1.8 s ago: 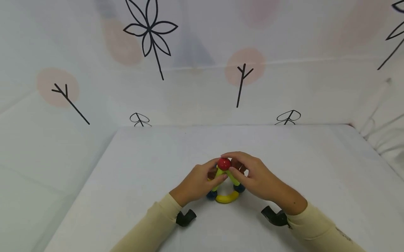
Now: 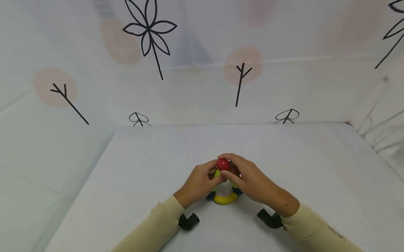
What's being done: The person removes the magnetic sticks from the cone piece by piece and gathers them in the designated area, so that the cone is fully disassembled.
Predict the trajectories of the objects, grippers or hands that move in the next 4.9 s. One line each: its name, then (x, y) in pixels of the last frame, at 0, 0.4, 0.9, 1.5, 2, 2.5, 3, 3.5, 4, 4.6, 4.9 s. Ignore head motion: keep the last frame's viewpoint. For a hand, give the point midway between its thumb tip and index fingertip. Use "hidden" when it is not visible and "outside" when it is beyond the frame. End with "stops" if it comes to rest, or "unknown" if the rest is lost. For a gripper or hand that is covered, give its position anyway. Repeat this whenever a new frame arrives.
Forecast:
red magnetic ball: (223, 165) (225, 162) (239, 152) (250, 159) (249, 165) stops
left hand: (233, 173) (234, 170) (235, 169) (235, 168) (235, 169) (235, 168) (235, 169) (235, 168) (234, 169) (229, 168) (222, 174)
right hand: (225, 167) (227, 165) (242, 154) (253, 160) (253, 166) (253, 166) (254, 162) (245, 169) (238, 184) (242, 184) (242, 183)

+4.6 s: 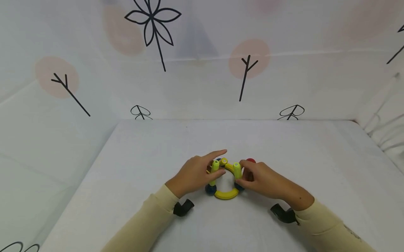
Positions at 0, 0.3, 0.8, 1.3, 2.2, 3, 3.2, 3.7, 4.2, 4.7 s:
lime green magnetic stick: (237, 172) (241, 172) (243, 172) (249, 176) (256, 180) (259, 190) (259, 190) (262, 192) stops
lime green magnetic stick: (214, 172) (211, 172) (204, 176) hidden hidden (193, 191) (193, 192) (193, 192) (196, 194) (196, 194)
left hand: (232, 163) (225, 170) (214, 181) (212, 188) (210, 188) (211, 191) (211, 191) (213, 189) (221, 171) (228, 167)
right hand: (245, 180) (245, 179) (246, 179) (251, 184) (257, 186) (260, 194) (260, 195) (256, 189) (249, 171) (228, 172)

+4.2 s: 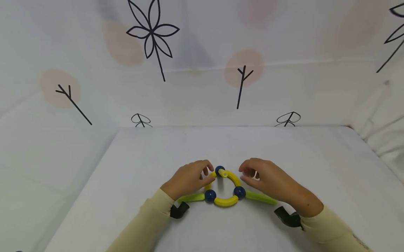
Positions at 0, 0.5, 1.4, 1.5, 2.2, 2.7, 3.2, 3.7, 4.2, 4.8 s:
yellow straight magnetic stick: (223, 173) (223, 174) (224, 171) (225, 170) (227, 165) (258, 148) (275, 152) (274, 166) stops
left hand: (219, 177) (226, 173) stops
right hand: (246, 177) (226, 178) (227, 175) (227, 174) (231, 167) (261, 145) (277, 148) (278, 164) (276, 166) (270, 165)

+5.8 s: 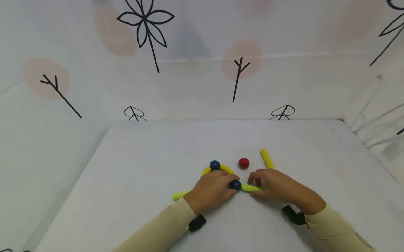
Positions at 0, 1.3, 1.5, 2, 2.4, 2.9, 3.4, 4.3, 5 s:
lime green magnetic stick: (255, 189) (254, 191) (254, 191) (255, 190) (263, 165) (277, 156) (275, 159) stops
right hand: (256, 193) (255, 195) (256, 195) (257, 193) (264, 164) (282, 154) (282, 159) (280, 159) (270, 159)

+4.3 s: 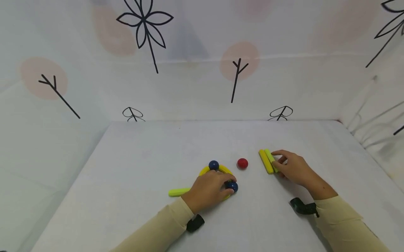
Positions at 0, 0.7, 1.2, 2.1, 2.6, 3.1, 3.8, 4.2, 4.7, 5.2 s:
lime green magnetic stick: (181, 192) (181, 192) (191, 192) (188, 161) (197, 159) (199, 165) (205, 162) stops
yellow ring with blue balls: (217, 183) (217, 183) (216, 183) (216, 192) (215, 195) stops
left hand: (241, 187) (238, 184) (208, 175) (220, 176) (224, 176) (207, 183) (213, 182) stops
right hand: (279, 160) (268, 159) (241, 187) (228, 215) (224, 218) (232, 178) (217, 164) stops

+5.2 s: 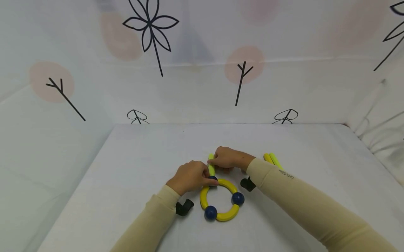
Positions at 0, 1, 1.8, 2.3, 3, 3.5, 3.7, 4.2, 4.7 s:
lime green magnetic stick: (211, 165) (251, 136) (282, 151) (283, 160) stops
left hand: (218, 186) (218, 185) (218, 185) (218, 185) (218, 184) (218, 184) (218, 184) (222, 180) (230, 184)
right hand: (219, 167) (255, 136) (287, 150) (290, 161) (289, 162) (289, 160) (291, 151) (268, 161) (245, 198)

